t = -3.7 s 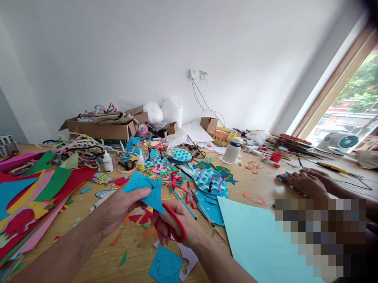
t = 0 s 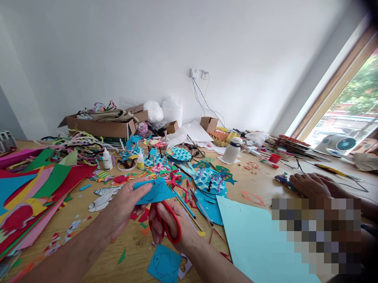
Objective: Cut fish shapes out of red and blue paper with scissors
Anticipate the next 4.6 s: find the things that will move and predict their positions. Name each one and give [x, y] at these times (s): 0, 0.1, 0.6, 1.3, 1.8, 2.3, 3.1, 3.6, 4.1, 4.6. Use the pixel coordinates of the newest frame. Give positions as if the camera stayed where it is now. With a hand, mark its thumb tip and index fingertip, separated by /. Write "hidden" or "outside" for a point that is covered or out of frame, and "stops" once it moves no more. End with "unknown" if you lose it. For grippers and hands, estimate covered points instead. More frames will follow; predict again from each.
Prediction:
blue paper piece with fish outline: [154, 191] [153, 191] [158, 191] [159, 190] [157, 191] [154, 193] [151, 196] [150, 197] [148, 198] [146, 199]
left hand: [156, 183]/[149, 192] [156, 183]/[150, 194] [159, 185]/[153, 198] [161, 186]/[155, 199] [157, 187]/[159, 188] [154, 185]/[157, 183] [154, 187]/[151, 189] [152, 188]/[150, 188] unknown
right hand: [160, 203]/[148, 222] [160, 203]/[148, 222] [160, 202]/[151, 218] [160, 202]/[152, 219] [160, 203]/[154, 219] [158, 204]/[157, 223] [155, 212]/[161, 224] [154, 212]/[159, 224] [154, 215]/[160, 228] [150, 214]/[159, 229]

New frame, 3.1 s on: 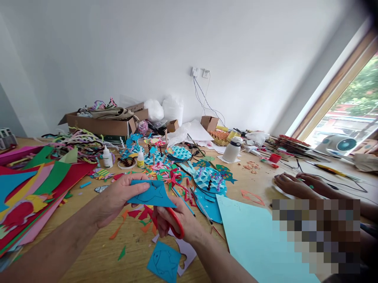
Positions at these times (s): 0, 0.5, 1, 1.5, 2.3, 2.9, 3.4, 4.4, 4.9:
red-handled scissors: [172, 219] [172, 220] [172, 221] [171, 222] [172, 213] [168, 215] [167, 212] stops
blue paper piece with fish outline: [151, 193] [150, 194] [148, 196] [147, 197] [154, 185] [150, 190] [148, 191] [146, 192] [144, 194]
right hand: [155, 209]/[161, 221] [154, 210]/[159, 222] [154, 212]/[160, 225] [150, 211]/[159, 226] [157, 200]/[160, 215] stops

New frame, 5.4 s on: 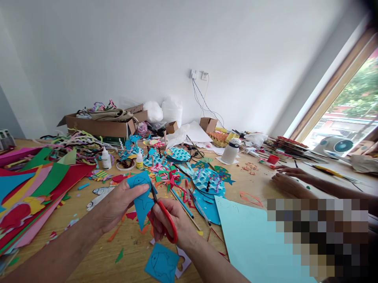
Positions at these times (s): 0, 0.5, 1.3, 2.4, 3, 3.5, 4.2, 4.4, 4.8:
blue paper piece with fish outline: [141, 197] [139, 198] [132, 200] [131, 201] [128, 202] [129, 199] [130, 198] [130, 198] [133, 197]
left hand: [154, 185]/[146, 195] [150, 186]/[138, 194] [145, 190]/[138, 193] [144, 191]/[137, 194] [143, 191]/[134, 194] [144, 189]/[136, 193] [144, 188]/[139, 192] [144, 186]/[142, 188] [149, 184]/[145, 186]
right hand: [154, 204]/[157, 222] [153, 204]/[158, 224] [150, 210]/[155, 226] [146, 214]/[157, 226] [144, 215]/[159, 226] [148, 211]/[156, 226] [148, 211]/[157, 225] [149, 210]/[157, 226] [152, 206]/[151, 223]

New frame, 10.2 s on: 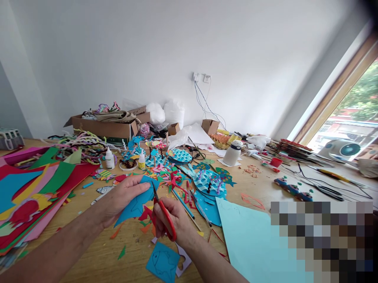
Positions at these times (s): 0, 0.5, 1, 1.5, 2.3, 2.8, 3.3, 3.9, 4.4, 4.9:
red-handled scissors: [162, 211] [162, 211] [162, 212] [162, 212] [169, 198] [172, 195] [182, 191] [177, 195] [162, 213] [161, 214]
blue paper piece with fish outline: [138, 200] [138, 201] [138, 202] [137, 205] [131, 217] [144, 211] [153, 187] [149, 186] [131, 177] [131, 178]
left hand: [154, 185]/[152, 190] [154, 186]/[152, 189] [155, 186]/[153, 192] [156, 190]/[152, 196] [149, 210]/[139, 215] [146, 207]/[141, 214] [160, 195]/[151, 206] [161, 194]/[151, 207] [150, 180]/[148, 189] [150, 180]/[150, 189]
right hand: [150, 204]/[158, 220] [150, 204]/[157, 220] [149, 205]/[156, 221] [152, 204]/[156, 220] [156, 205]/[160, 199] [159, 204]/[163, 196] [169, 191]/[174, 187] [164, 195]/[168, 191] [149, 203]/[155, 218] [147, 205]/[154, 219]

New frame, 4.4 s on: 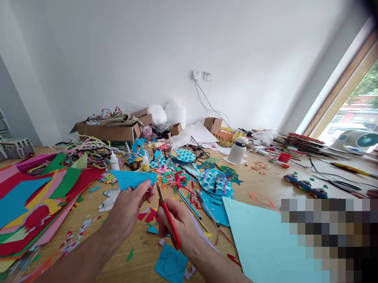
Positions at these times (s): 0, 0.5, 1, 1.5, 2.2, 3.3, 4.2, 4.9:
blue paper piece with fish outline: [134, 180] [135, 181] [135, 181] [135, 180] [135, 180] [135, 180] [135, 179] [142, 178]
left hand: [153, 182]/[152, 191] [153, 182]/[154, 191] [153, 182]/[154, 191] [154, 182]/[154, 190] [154, 182]/[154, 189] [154, 181]/[155, 189] [155, 181]/[155, 188] [144, 170]/[141, 168]

